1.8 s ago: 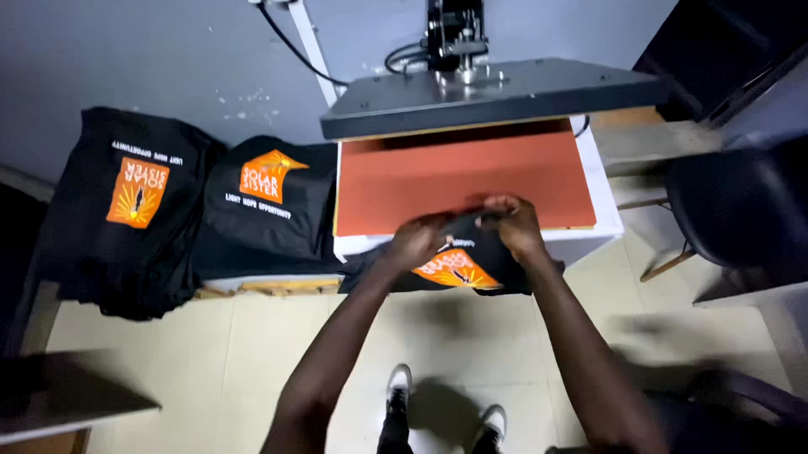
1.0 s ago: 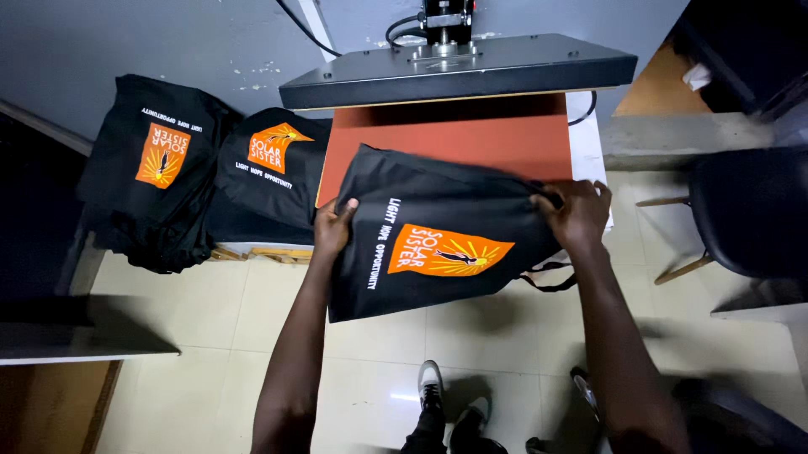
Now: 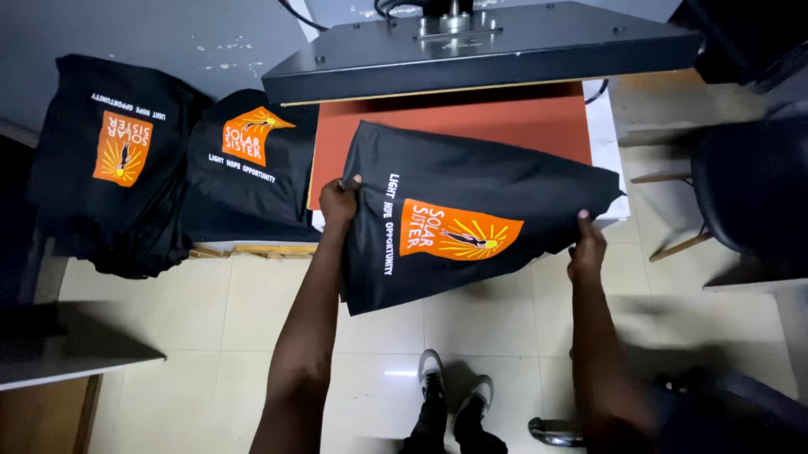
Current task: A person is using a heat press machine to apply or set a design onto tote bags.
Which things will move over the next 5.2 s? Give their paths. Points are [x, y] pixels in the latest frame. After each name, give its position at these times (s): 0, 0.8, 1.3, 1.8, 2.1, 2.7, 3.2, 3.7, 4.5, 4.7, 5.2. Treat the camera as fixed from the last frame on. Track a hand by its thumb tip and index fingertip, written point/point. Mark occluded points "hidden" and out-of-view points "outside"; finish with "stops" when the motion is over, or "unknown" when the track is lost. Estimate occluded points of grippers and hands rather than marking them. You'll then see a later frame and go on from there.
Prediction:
black tote bag with orange logo: [467, 214] [472, 202] [477, 214] [463, 181] [461, 184] [490, 168] [476, 158] stops
left hand: [356, 177]/[352, 191] [349, 195]/[329, 198] [361, 225]/[364, 232] [345, 181]/[335, 196] [334, 197]/[313, 198] [370, 187]/[368, 186] [361, 187]/[355, 193] [350, 186]/[337, 189] [395, 190]/[371, 167] [402, 194]/[373, 167] [406, 200]/[375, 168]
right hand: [583, 208]/[585, 215] [584, 195]/[609, 178] [596, 213]/[596, 234] [577, 163]/[589, 169] [571, 205]/[602, 215] [610, 231]/[633, 212] [616, 170]/[621, 178] [604, 188]/[621, 181] [537, 192]/[552, 164] [534, 191]/[552, 166] [517, 195]/[539, 168]

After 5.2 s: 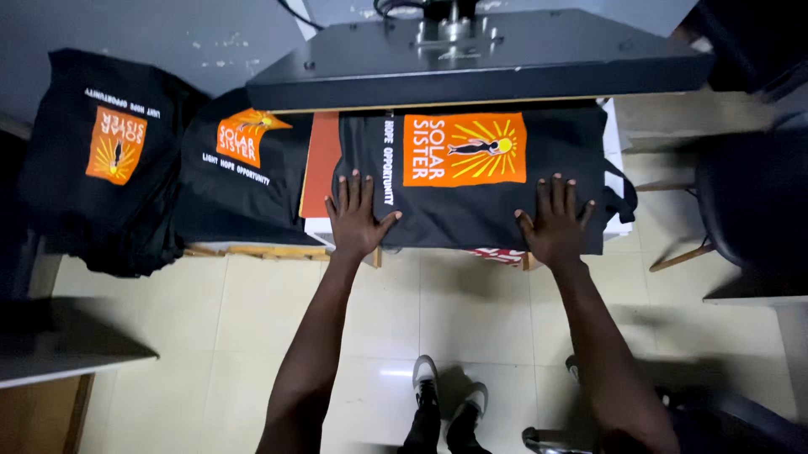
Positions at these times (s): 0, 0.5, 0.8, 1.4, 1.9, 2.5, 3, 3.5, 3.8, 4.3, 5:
black tote bag with orange logo: [470, 170] [469, 177] [453, 240] stops
heat press upper plate with lever handle: [461, 53] [461, 53] [461, 53] [455, 74] [458, 102] [447, 131] [446, 135] [446, 132] [445, 135] [444, 134] [440, 129]
left hand: [402, 214]/[370, 179] [472, 268]/[447, 259] [499, 203]/[496, 157] outside outside [439, 163]/[431, 159] [443, 194]/[437, 194] [441, 195]/[430, 190] [439, 194]/[433, 191] [444, 202]/[437, 199] [439, 193]/[431, 187]
right hand: [516, 212]/[540, 183] [482, 249]/[484, 241] [505, 178]/[502, 154] outside outside [456, 139]/[458, 140] [449, 198]/[455, 194] [442, 194]/[449, 189] [448, 200]/[455, 194] [443, 199]/[452, 199] [439, 193]/[447, 186]

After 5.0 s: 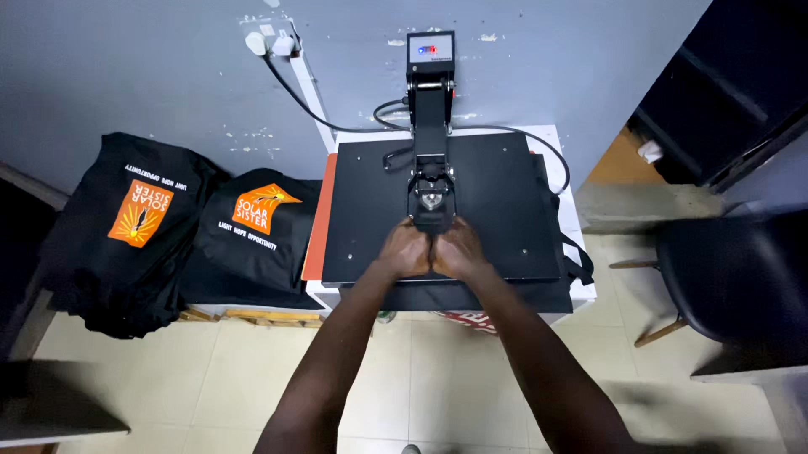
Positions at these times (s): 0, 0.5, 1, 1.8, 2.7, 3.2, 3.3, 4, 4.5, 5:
heat press upper plate with lever handle: [433, 206] [434, 205] [434, 207] [434, 205] [434, 212] [437, 215] [436, 213] [434, 213] [434, 189] [439, 179]
left hand: [431, 257]/[425, 252] [436, 259]/[429, 257] [434, 259]/[426, 254] [433, 264]/[439, 217] [425, 191]/[412, 207] [440, 164]/[430, 187] [438, 163]/[426, 183] [426, 171]/[419, 173] outside/[429, 32] outside
right hand: [431, 257]/[438, 251] [434, 257]/[438, 253] [436, 257]/[441, 258] [428, 258]/[433, 246] [436, 190]/[450, 196] [437, 172]/[446, 196] [436, 168]/[448, 193] [420, 185]/[431, 197] [450, 62]/[447, 38] outside

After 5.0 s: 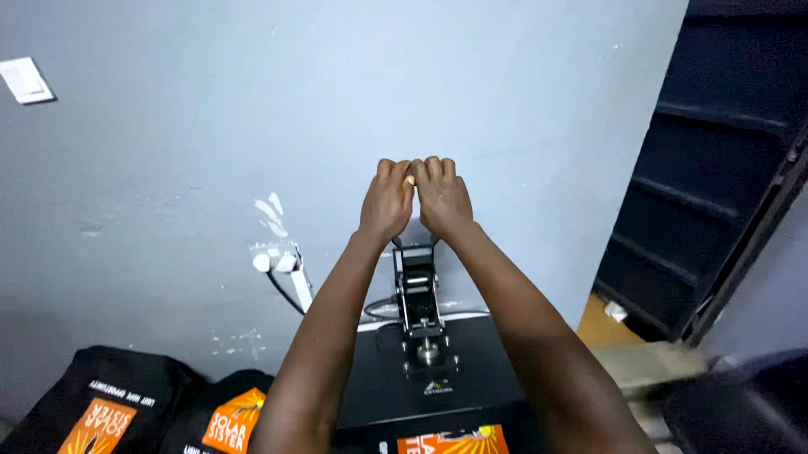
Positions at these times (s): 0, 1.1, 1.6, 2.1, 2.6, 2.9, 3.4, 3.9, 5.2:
black tote bag with orange logo: [452, 443] [452, 443] [452, 443] [458, 436] [462, 444] outside outside outside outside
heat press upper plate with lever handle: [432, 366] [427, 329] stops
left hand: [408, 176]/[409, 165] [423, 266]/[421, 264] outside/[439, 443] outside/[434, 431] outside outside outside outside outside
right hand: [428, 192]/[417, 169] [426, 278]/[418, 257] outside/[464, 441] outside/[456, 429] outside outside outside [500, 431]/[507, 423] outside

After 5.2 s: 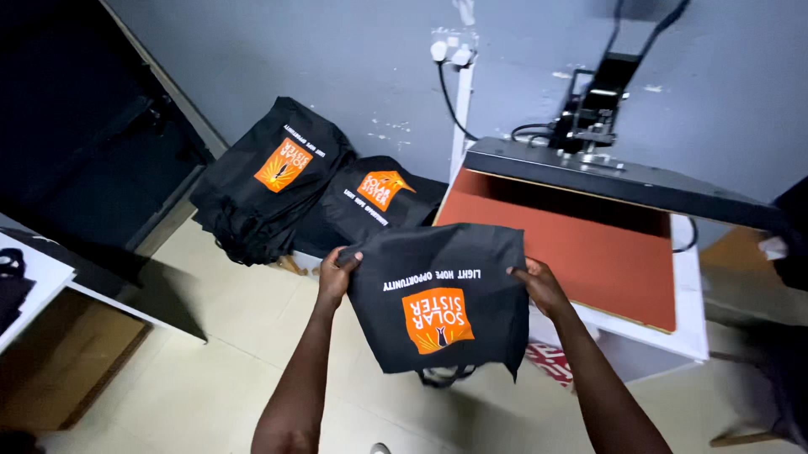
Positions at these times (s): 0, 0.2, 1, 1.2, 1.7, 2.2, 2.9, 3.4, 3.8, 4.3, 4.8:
black tote bag with orange logo: [437, 303] [393, 284] [303, 205] [282, 201] [223, 172] [219, 143] [269, 136] [286, 164] stops
black tote bag with orange logo: [376, 198] [376, 198] [376, 198] [376, 198] [376, 198] [376, 198] [376, 198] [376, 198] [376, 198] [376, 198] [365, 165]
left hand: [360, 255]/[353, 248] [313, 244]/[309, 238] [223, 172]/[217, 170] [206, 159]/[200, 160] [164, 136]/[167, 138] [160, 79]/[161, 86] [265, 109]/[264, 87] [284, 136]/[287, 119] [301, 145]/[307, 131] [338, 171]/[347, 157] [350, 183]/[349, 173]
right hand: [506, 271]/[501, 259] [467, 258]/[464, 242] [380, 173]/[383, 181] [368, 169]/[366, 175] [296, 165]/[299, 172] [298, 156]/[309, 159] [320, 137]/[338, 134] [322, 159]/[339, 153] [323, 163]/[339, 157] [358, 186]/[373, 178] [390, 203]/[403, 193]

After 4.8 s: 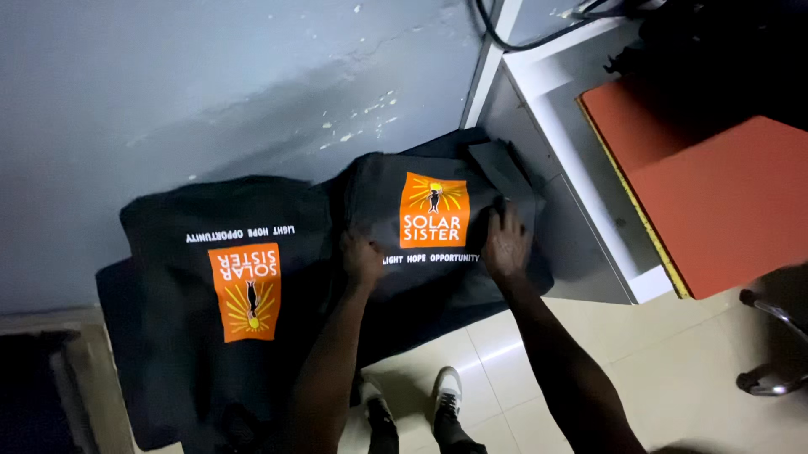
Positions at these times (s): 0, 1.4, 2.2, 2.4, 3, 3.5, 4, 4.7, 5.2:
black tote bag with orange logo: [436, 227] [480, 248] [615, 342] [622, 334] [730, 298] [778, 231] outside [755, 248] outside
left hand: [379, 247]/[358, 232] [462, 236]/[473, 249] [674, 348]/[725, 270] [633, 348]/[601, 275] [688, 300]/[626, 276] [725, 258]/[691, 231] outside outside outside
right hand: [487, 239]/[492, 211] [540, 321]/[532, 319] [799, 403]/[805, 391] outside outside outside outside outside outside

